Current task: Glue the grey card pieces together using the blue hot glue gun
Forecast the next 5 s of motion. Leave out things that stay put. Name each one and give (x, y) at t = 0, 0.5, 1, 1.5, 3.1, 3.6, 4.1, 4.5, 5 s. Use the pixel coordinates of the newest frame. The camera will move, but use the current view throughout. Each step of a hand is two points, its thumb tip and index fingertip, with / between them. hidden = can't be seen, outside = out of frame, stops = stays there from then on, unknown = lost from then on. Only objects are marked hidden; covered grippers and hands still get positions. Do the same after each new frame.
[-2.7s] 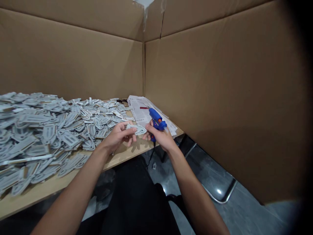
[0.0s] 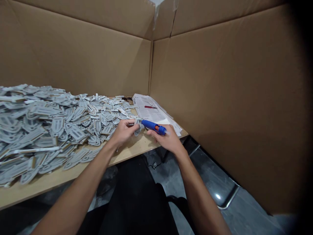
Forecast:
blue hot glue gun: (153, 127) (153, 127) (152, 128) (150, 129) (159, 119) (160, 118) (157, 120) (160, 117) (160, 118)
grey pointed card piece: (138, 126) (138, 126) (138, 126) (137, 126) (138, 136) (138, 145) (139, 143) stops
left hand: (140, 126)/(137, 132) (140, 126)/(138, 132) (140, 126)/(136, 133) (139, 126)/(134, 132) (142, 136)/(140, 136) (145, 143)/(141, 146) (145, 144)/(145, 148) (144, 141)/(140, 142) (143, 142)/(144, 146)
right hand: (146, 131)/(150, 136) (146, 132)/(149, 135) (143, 132)/(149, 137) (142, 134)/(152, 138) (153, 119)/(153, 132) (156, 118)/(149, 131) (149, 121)/(148, 131) (154, 119)/(149, 131) (155, 118)/(151, 128)

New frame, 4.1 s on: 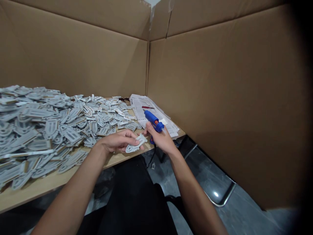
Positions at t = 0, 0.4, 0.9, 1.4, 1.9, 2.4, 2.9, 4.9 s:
blue hot glue gun: (154, 120) (156, 118) (157, 118) (170, 113) (166, 113) (162, 113) (166, 112) hidden
grey pointed card piece: (136, 144) (135, 144) (135, 143) (136, 129) (135, 134) stops
left hand: (142, 145)/(142, 149) (141, 141)/(137, 143) (140, 143)/(141, 147) (142, 130)/(137, 135) (140, 126)/(139, 130) (155, 132)/(154, 134) (147, 131)/(145, 133) (156, 132)/(157, 134)
right hand: (146, 121)/(145, 131) (150, 120)/(146, 132) (152, 119)/(147, 129) (177, 110)/(163, 121) (167, 112)/(157, 121) (162, 114)/(152, 122) (172, 110)/(160, 122) unknown

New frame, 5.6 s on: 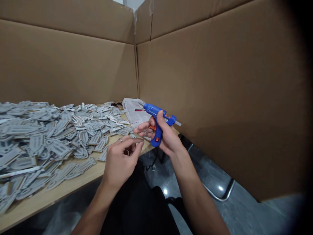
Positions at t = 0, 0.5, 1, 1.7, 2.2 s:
blue hot glue gun: (157, 115) (158, 114) (164, 112) (170, 111) (167, 112)
left hand: (142, 143)/(144, 144) (130, 131)/(136, 132) (120, 138)/(112, 153) (143, 160)/(143, 168) (126, 146)/(121, 144)
right hand: (160, 109)/(152, 126) (159, 109)/(153, 126) (163, 107)/(159, 122) (168, 106)/(165, 120) (162, 110)/(161, 123)

